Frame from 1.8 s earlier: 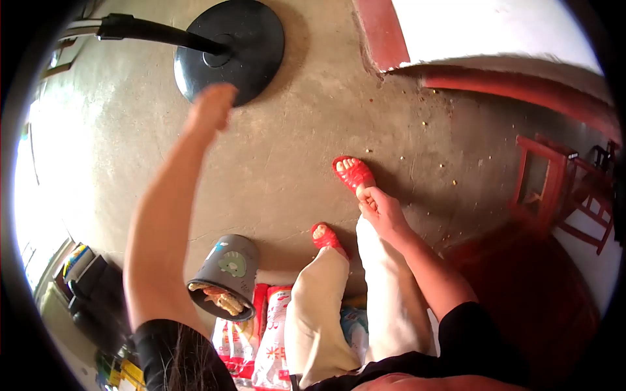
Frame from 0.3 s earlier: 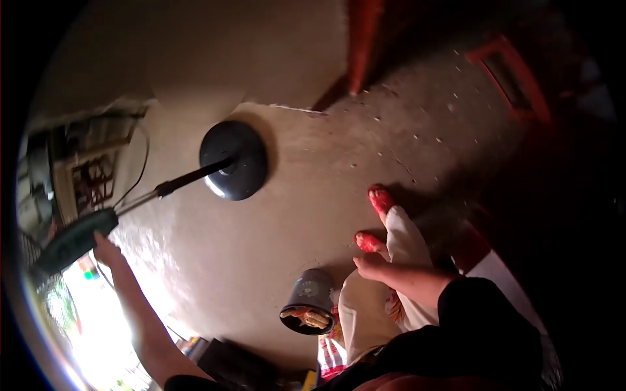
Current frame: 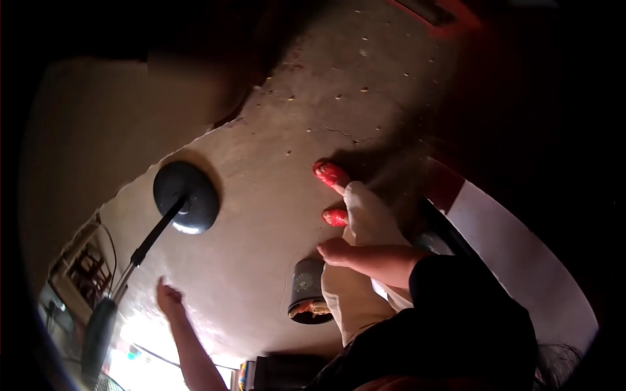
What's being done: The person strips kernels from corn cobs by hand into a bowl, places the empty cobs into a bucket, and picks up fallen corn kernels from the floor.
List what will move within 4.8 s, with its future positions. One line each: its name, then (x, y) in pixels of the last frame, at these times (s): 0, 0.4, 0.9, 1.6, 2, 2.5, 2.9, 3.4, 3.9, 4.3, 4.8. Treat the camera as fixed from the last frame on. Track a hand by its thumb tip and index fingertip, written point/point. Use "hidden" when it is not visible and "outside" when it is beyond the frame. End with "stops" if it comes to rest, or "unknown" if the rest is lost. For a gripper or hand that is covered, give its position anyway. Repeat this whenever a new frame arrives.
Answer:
red wooden chair: (438, 14) (438, 14) (438, 14) (438, 14) outside outside outside hidden outside stops
left hand: (162, 283)/(161, 275) (317, 272)/(323, 266) (311, 345)/(322, 336) unknown
right hand: (324, 253)/(325, 252) (318, 252)/(319, 250) (430, 214)/(430, 209) (525, 7)/(526, 8) unknown

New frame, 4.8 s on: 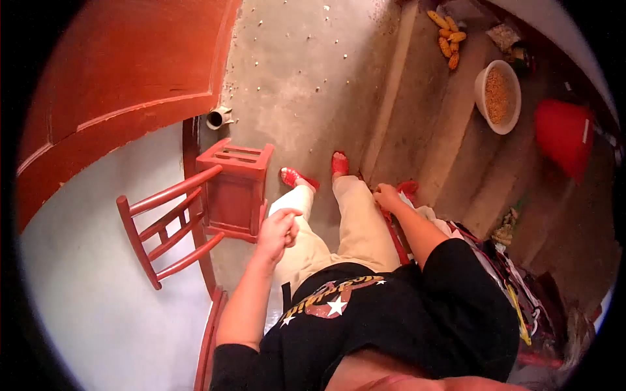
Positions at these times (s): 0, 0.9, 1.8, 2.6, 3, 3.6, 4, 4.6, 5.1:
left hand: (292, 215)/(300, 214) (319, 132)/(323, 133) (319, 136)/(324, 136) (309, 130)/(314, 128) (311, 130)/(315, 129) (308, 128)/(312, 126) (306, 127)/(311, 125) (308, 127)/(312, 126) (301, 107)/(306, 107)
right hand: (376, 194)/(377, 193) (332, 101)/(334, 101) (325, 79)/(327, 79) (295, 118)/(296, 117) (318, 88)/(319, 88) (296, 115)/(298, 114) (298, 117)/(300, 116) (322, 119)/(323, 119) (327, 97)/(330, 100)

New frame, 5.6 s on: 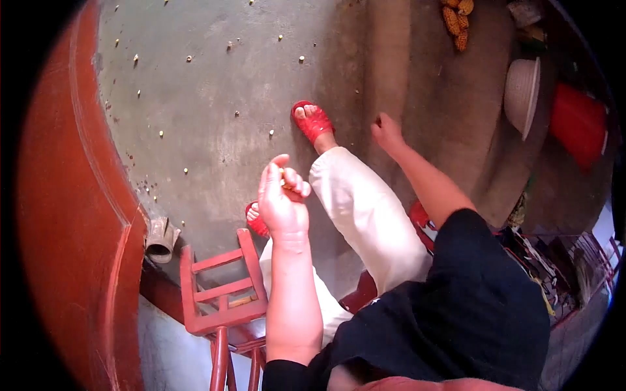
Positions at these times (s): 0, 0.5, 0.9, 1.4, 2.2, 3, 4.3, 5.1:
handful of corn kernels: (286, 183) (308, 144) (308, 106) (269, 65) (271, 79) (277, 87) (259, 72) (246, 79)
left hand: (269, 166)/(283, 157) (302, 136)/(308, 131) (307, 96)/(314, 97) (270, 56)/(278, 55) (276, 67)/(282, 72) (278, 73)/(287, 80) (251, 59)/(264, 61) (244, 68)/(252, 68)
right hand: (373, 123)/(374, 122) (357, 93)/(357, 92) (354, 91)/(359, 87) (353, 104)/(356, 100) (354, 133)/(353, 133) (312, 82)/(313, 81) (296, 16)/(290, 14) (281, 34)/(279, 33)

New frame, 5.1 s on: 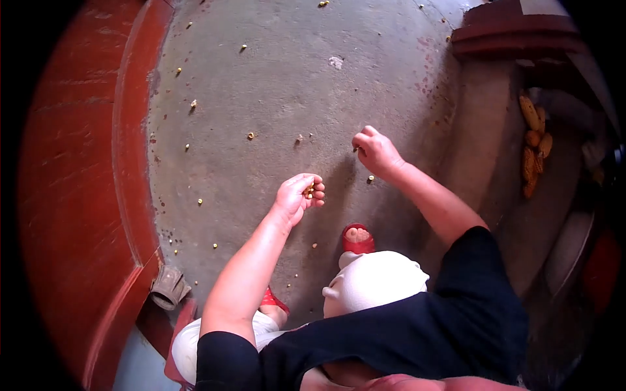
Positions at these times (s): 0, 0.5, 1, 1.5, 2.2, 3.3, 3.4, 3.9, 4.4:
handful of corn kernels: (309, 191) (309, 197) (315, 204) (301, 216) (279, 235) (280, 241) stops
corn kernel: (196, 282) (196, 282) (196, 282) (196, 282) hidden (192, 267) (197, 265) (211, 264) hidden
left hand: (310, 177)/(318, 180) (309, 181)/(318, 186) (317, 191)/(323, 197) (334, 214)/(331, 210) (197, 284)/(193, 281) (190, 268)/(188, 262) (194, 266)/(192, 260) (211, 267)/(213, 256) (175, 253)/(171, 249)
right hand: (361, 148)/(359, 146) (355, 157)/(353, 152) (373, 186)/(374, 182) (324, 167)/(313, 176) (267, 224)/(273, 236) (267, 231)/(273, 240) (267, 231)/(272, 241) (269, 234)/(275, 242) (271, 236)/(277, 244)

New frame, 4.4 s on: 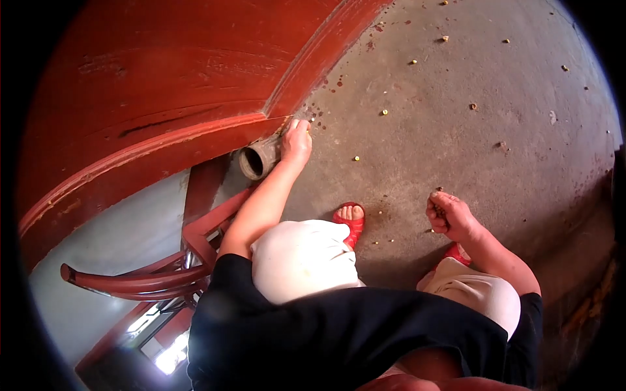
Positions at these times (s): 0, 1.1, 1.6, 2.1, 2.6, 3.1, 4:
handful of corn kernels: (439, 210) (431, 204) (440, 204) (440, 206) (448, 197) (462, 185) (591, 211)
left hand: (308, 133)/(308, 128) (397, 162)/(398, 156) (356, 158)/(359, 156) (390, 116)/(394, 114) (453, 189)/(461, 186) (424, 63)/(427, 59) (581, 139)/(583, 132)
right hand: (435, 195)/(435, 206) (426, 185)/(423, 200) (435, 186)/(433, 197) (433, 192)/(433, 202) (445, 163)/(435, 169) (456, 166)/(454, 176) (597, 186)/(594, 199)

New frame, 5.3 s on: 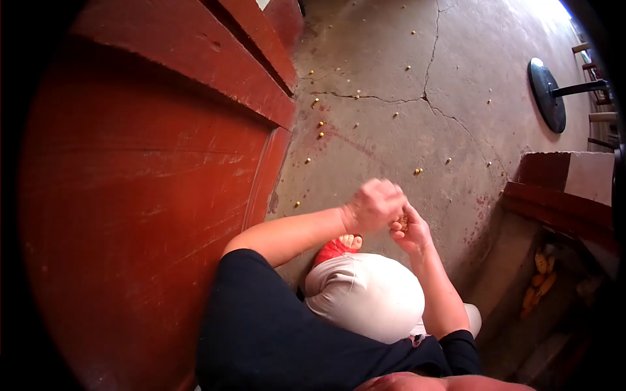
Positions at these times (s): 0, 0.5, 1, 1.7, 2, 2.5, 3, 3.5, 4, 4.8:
handful of corn kernels: (402, 222) (396, 230) (395, 237) (393, 244) (389, 242) (390, 241) (385, 242) (388, 221) (381, 232) (391, 224)
left hand: (396, 206)/(399, 199) (315, 125)/(307, 101) (347, 148)/(345, 145) (301, 205)/(297, 203) (302, 209)/(300, 204) (297, 194)/(296, 191) (320, 160)/(319, 156) (346, 145)/(339, 134) (323, 125)/(322, 121) (316, 70)/(314, 65)
right hand: (407, 202)/(400, 210) (396, 211)/(392, 223) (394, 221)/(390, 232) (391, 228)/(389, 238) (387, 228)/(384, 238) (389, 226)/(386, 237) (384, 227)/(380, 236) (390, 205)/(382, 212) (381, 216)/(375, 225) (392, 208)/(386, 216)

